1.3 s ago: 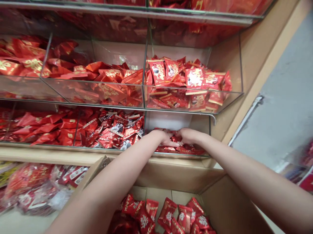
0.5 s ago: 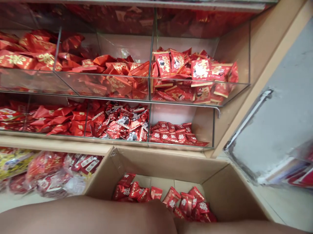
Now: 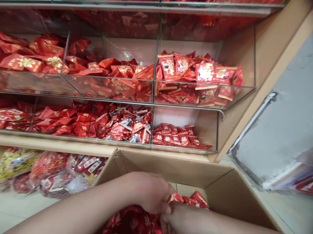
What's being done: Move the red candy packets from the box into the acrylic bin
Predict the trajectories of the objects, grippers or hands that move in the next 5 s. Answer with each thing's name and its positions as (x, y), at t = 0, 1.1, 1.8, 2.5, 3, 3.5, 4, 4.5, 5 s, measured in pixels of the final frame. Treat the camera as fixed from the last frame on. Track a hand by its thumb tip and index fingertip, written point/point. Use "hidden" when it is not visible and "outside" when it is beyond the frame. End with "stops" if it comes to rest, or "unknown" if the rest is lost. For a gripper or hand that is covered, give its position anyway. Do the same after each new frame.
red candy packet: hidden (191, 155) (188, 147) (184, 158) (182, 157) (184, 153) (187, 155) (187, 170) (184, 170)
left hand: (170, 220)/(169, 209) (187, 159)/(187, 154) (176, 141)/(179, 136) (183, 153)/(185, 150) (179, 145)/(181, 148) (177, 139)/(175, 142) (178, 143)/(172, 159) (182, 151)/(178, 162) (181, 149)/(179, 165)
right hand: (165, 228)/outside (196, 152)/(197, 152) (203, 161)/(203, 164) (192, 158)/(190, 157) (193, 161)/(192, 162) (189, 158)/(190, 163) (192, 159)/(194, 172) (189, 173)/(189, 180) (193, 167)/(194, 184)

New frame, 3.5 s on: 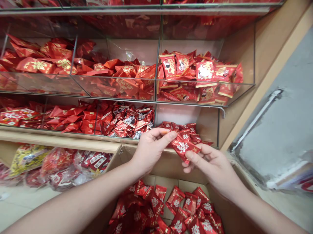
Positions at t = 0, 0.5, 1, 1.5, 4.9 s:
red candy packet: (184, 147) (187, 148) (187, 162) (184, 162) hidden
left hand: (177, 133)/(175, 136) (178, 137)/(173, 152) (182, 144)/(178, 155) (181, 143)/(179, 158) (161, 232)/(168, 227)
right hand: (188, 151)/(189, 156) (192, 152)/(193, 164) (189, 165)/(188, 172) (192, 159)/(193, 175) (178, 230)/(163, 200)

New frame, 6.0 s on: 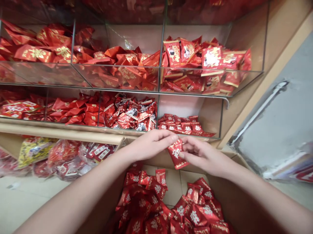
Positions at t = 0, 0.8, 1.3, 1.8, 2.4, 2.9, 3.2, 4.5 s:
red candy packet: (178, 153) (179, 145) (178, 142) (179, 145) (180, 148) (181, 144) (177, 144) hidden
left hand: (178, 140)/(181, 144) (180, 136)/(180, 139) (182, 136)/(180, 139) (185, 141)/(183, 144) (185, 144)/(184, 151) (183, 141)/(184, 147) (182, 139)/(180, 147) (187, 157)/(181, 166)
right hand: (181, 154)/(177, 151) (183, 146)/(186, 155) (186, 142)/(184, 147) (183, 148)/(183, 146) (187, 141)/(191, 146) (183, 143)/(186, 146) (182, 148)/(187, 143) (166, 115)/(164, 117)

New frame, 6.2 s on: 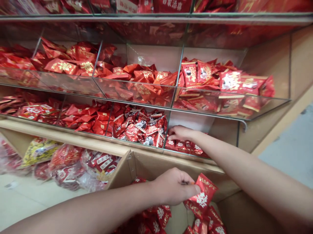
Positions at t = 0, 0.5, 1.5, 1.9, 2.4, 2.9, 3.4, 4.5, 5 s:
red candy packet: (202, 196) (198, 174) (172, 131) (171, 133) (172, 129) stops
left hand: (201, 190)/(191, 200) (197, 168)/(192, 181) (197, 195)/(202, 187) (199, 202)/(205, 201) (197, 223)/(205, 221) (196, 227)/(201, 224) (191, 231)/(196, 227) outside/(169, 222) outside
right hand: (169, 140)/(170, 139) (198, 153)/(200, 158) (172, 129)/(174, 128) (171, 131)/(172, 130) (182, 133)/(184, 131) (183, 132)/(184, 131) (187, 133)/(188, 132) (190, 134)/(190, 134) (189, 156)/(184, 157)

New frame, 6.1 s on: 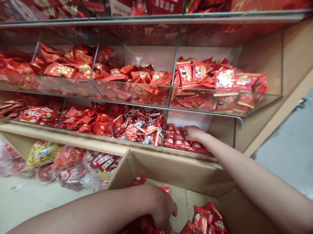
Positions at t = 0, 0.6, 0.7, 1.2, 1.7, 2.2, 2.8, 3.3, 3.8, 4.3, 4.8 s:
red candy packet: hidden hidden hidden hidden hidden (190, 155) (188, 162) (192, 164) (186, 166) (182, 170) (187, 128)
left hand: outside/(177, 216) outside/(177, 214) outside/(178, 215) outside/(177, 215) (186, 151)/(196, 165) (192, 153)/(190, 151) (186, 147)/(189, 157) (200, 167)/(197, 157) (196, 162)/(194, 162) (189, 151)/(188, 162) (191, 165)/(190, 156)
right hand: (183, 135)/(183, 133) (176, 137)/(178, 134) (176, 137)/(177, 134) (176, 135)/(179, 133) (197, 140)/(196, 140) (201, 157)/(199, 158) (200, 168)/(201, 178) (195, 166)/(195, 171) (191, 170)/(190, 170) (189, 179)/(196, 194) (188, 127)/(188, 132)

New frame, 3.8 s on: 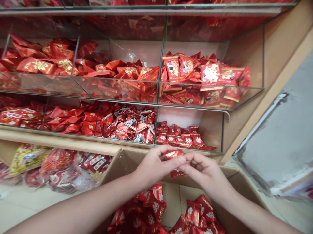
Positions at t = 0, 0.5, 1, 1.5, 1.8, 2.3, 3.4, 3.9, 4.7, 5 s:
red candy packet: (175, 162) (171, 167) (178, 125) hidden hidden hidden hidden hidden hidden hidden
left hand: (184, 158)/(182, 159) (177, 148)/(176, 159) (180, 161)/(180, 153) (182, 172)/(186, 168) (182, 174)/(187, 171) (182, 177)/(187, 175) (177, 151)/(178, 148) (173, 144)/(175, 142) (172, 142)/(173, 150) (180, 164)/(177, 153)
right hand: (179, 167)/(179, 166) (178, 176)/(184, 190) (180, 124)/(180, 130) (171, 129)/(173, 131) (180, 125)/(183, 125) (175, 124)/(176, 125) (179, 148)/(175, 146) (181, 158)/(185, 164) (188, 164)/(192, 171) (179, 168)/(180, 162)

